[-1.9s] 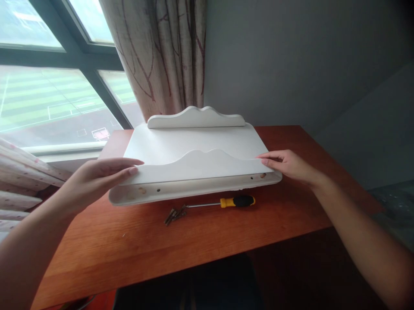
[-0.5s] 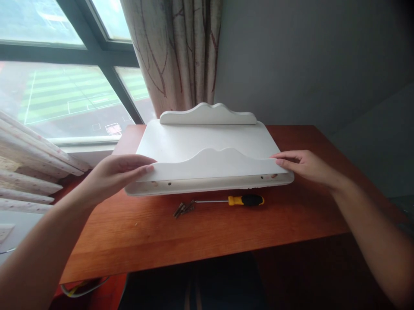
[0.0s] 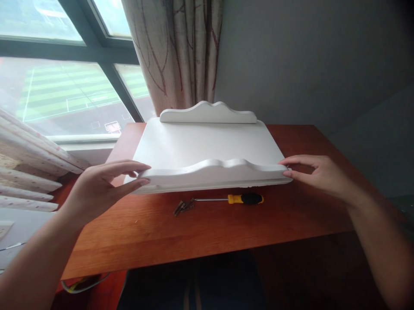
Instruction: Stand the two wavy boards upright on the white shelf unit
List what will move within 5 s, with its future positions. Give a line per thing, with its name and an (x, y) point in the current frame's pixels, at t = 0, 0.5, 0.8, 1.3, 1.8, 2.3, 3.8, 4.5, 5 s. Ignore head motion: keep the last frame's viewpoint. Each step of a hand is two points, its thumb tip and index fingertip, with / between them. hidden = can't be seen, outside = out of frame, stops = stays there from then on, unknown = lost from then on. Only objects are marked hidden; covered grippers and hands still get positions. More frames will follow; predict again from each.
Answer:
left hand: (146, 182)/(145, 171) (146, 183)/(145, 173) (146, 182)/(146, 173) (146, 181)/(145, 173) (143, 179)/(143, 170) (144, 180)/(144, 170) (149, 182)/(149, 175) (148, 212)/(155, 203) (179, 216)/(182, 207)
right hand: (283, 173)/(279, 166) (284, 175)/(278, 168) (283, 174)/(276, 169) (286, 173)/(278, 167) (288, 172)/(281, 165) (288, 171)/(282, 163) (283, 175)/(276, 167) (279, 202)/(270, 192) (251, 205)/(242, 197)

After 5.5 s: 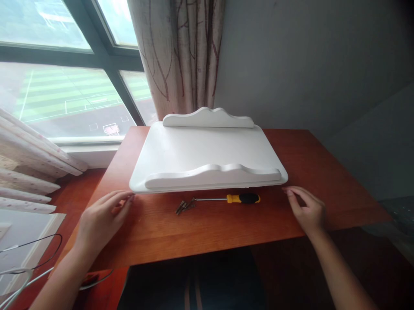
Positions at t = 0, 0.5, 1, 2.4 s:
left hand: (131, 199)/(133, 196) (137, 158)/(147, 147) (170, 116)/(170, 111) (144, 134)/(146, 127)
right hand: (289, 193)/(285, 190) (283, 156)/(275, 148) (248, 122)/(245, 118) (271, 137)/(266, 130)

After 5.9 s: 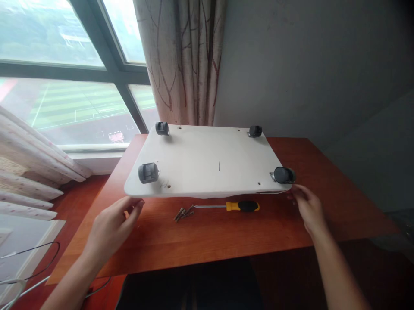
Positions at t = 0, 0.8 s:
left hand: (144, 208)/(141, 208) (129, 187)/(130, 183)
right hand: (291, 188)/(288, 187) (290, 182)/(289, 177)

